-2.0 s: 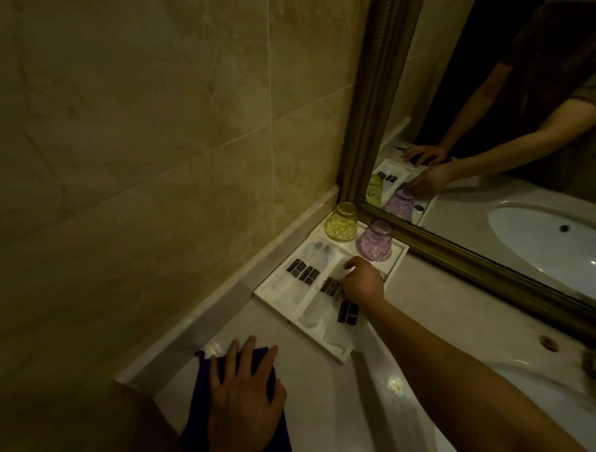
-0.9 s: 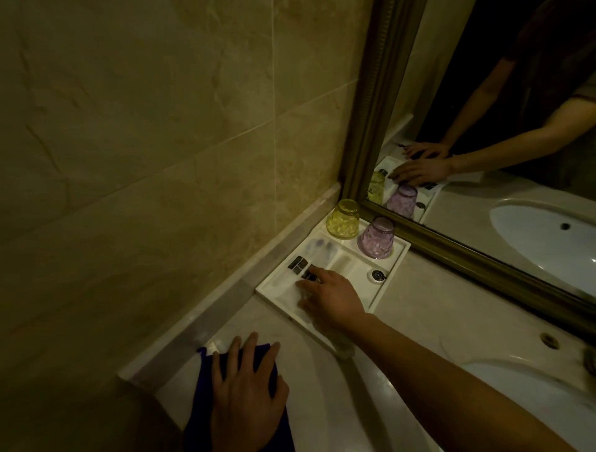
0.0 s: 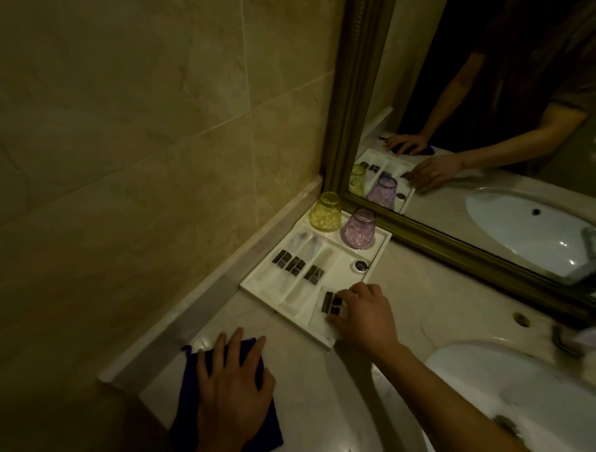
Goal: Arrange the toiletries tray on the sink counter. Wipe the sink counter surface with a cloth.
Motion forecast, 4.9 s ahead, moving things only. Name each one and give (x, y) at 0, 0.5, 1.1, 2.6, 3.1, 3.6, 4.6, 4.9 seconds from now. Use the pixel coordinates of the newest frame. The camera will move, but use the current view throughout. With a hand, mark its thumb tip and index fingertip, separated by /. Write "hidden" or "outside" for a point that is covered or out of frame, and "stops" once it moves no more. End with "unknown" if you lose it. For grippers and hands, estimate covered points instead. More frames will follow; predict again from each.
purple cloth: (224, 397) (225, 396) (225, 394) (229, 411) (242, 431) outside outside outside
left hand: (267, 374)/(262, 344) (267, 370)/(263, 339) (267, 374)/(262, 347) (265, 356)/(250, 323) (256, 402)/(252, 395) outside (305, 435)/(295, 384) (301, 428)/(294, 383)
right hand: (328, 314)/(337, 295) (336, 317)/(332, 318) (319, 325)/(322, 303) (329, 335)/(331, 319) (255, 446)/(272, 380) outside outside outside

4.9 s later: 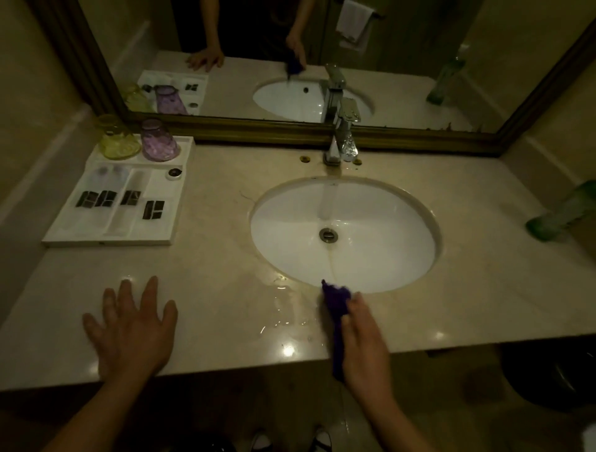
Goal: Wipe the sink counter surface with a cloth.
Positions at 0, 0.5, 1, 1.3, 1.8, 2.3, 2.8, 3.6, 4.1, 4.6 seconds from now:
purple cloth: (338, 322) (341, 308) (296, 323) (279, 308) (279, 270) (233, 290) (219, 294) (230, 269) (240, 274) (226, 290)
right hand: (346, 316)/(349, 293) (330, 302)/(342, 286) (292, 315)/(297, 290) (273, 315)/(273, 295) (288, 249)/(276, 257) (222, 297)/(222, 274) (206, 303)/(206, 284) (217, 269)/(219, 251) (243, 254)/(233, 265) (211, 320)/(208, 280)

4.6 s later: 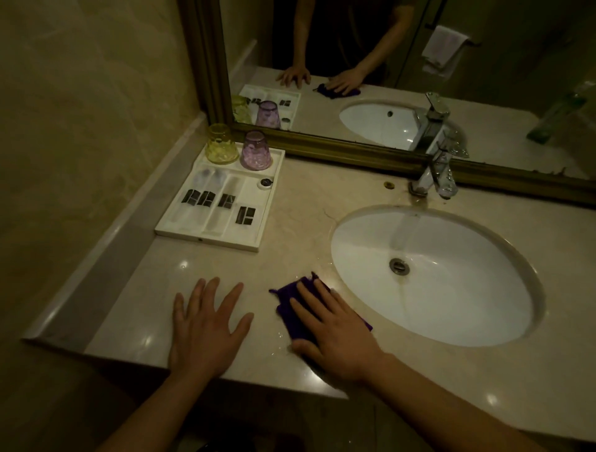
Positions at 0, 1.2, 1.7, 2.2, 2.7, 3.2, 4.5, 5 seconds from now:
purple cloth: (309, 309) (303, 282) (376, 335) (296, 276) (416, 351) (295, 315) (358, 306) (318, 331)
left hand: (247, 312)/(237, 281) (232, 310)/(228, 297) stops
right hand: (293, 336)/(293, 294) (281, 275)/(294, 252) (361, 328)/(367, 306) (268, 277)/(273, 260) (408, 346)/(408, 325) (280, 315)/(274, 298) (354, 290)/(353, 278) (282, 336)/(290, 309)

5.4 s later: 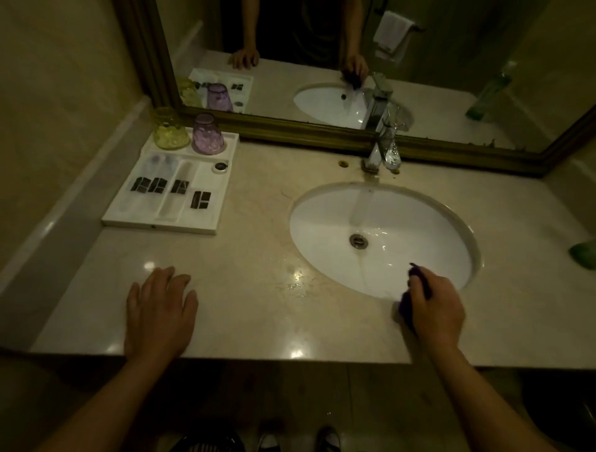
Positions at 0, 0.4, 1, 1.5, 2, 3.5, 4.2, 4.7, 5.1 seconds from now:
purple cloth: (415, 300) (371, 322) (315, 253) (296, 255) (298, 305) (263, 271) (236, 316) (296, 282) (303, 275)
right hand: (416, 280)/(415, 271) (360, 304)/(366, 290) (308, 243)/(310, 237) (280, 238)/(285, 232) (280, 321)/(286, 284) (239, 289)/(239, 263) (212, 342)/(206, 311) (276, 296)/(274, 271) (277, 277)/(283, 253)

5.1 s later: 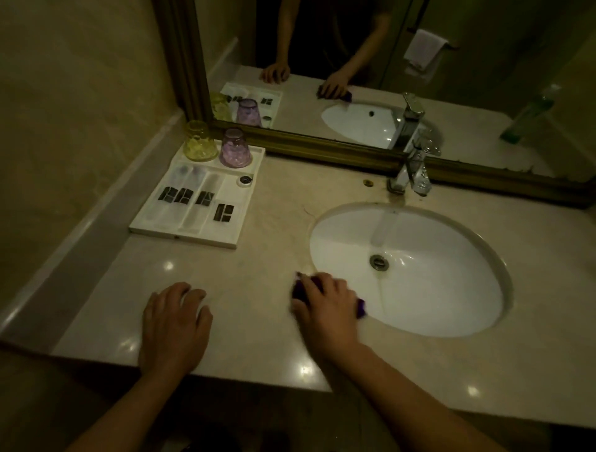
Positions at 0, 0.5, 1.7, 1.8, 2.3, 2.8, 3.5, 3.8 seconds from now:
purple cloth: (320, 297) (414, 359) (277, 376) (250, 366) (310, 307) (251, 328) (186, 265) (157, 278)
left hand: (203, 311)/(199, 300) (205, 311)/(198, 299) (202, 311)/(198, 300) (200, 311)/(197, 298) (186, 315)/(181, 290) (174, 310)/(160, 289) (168, 304)/(134, 291) (166, 308)/(131, 297)
right hand: (294, 297)/(301, 272) (391, 359)/(400, 337) (254, 398)/(265, 357) (228, 381)/(236, 347) (295, 317)/(297, 292) (243, 346)/(235, 322) (174, 276)/(167, 253) (142, 283)/(133, 259)

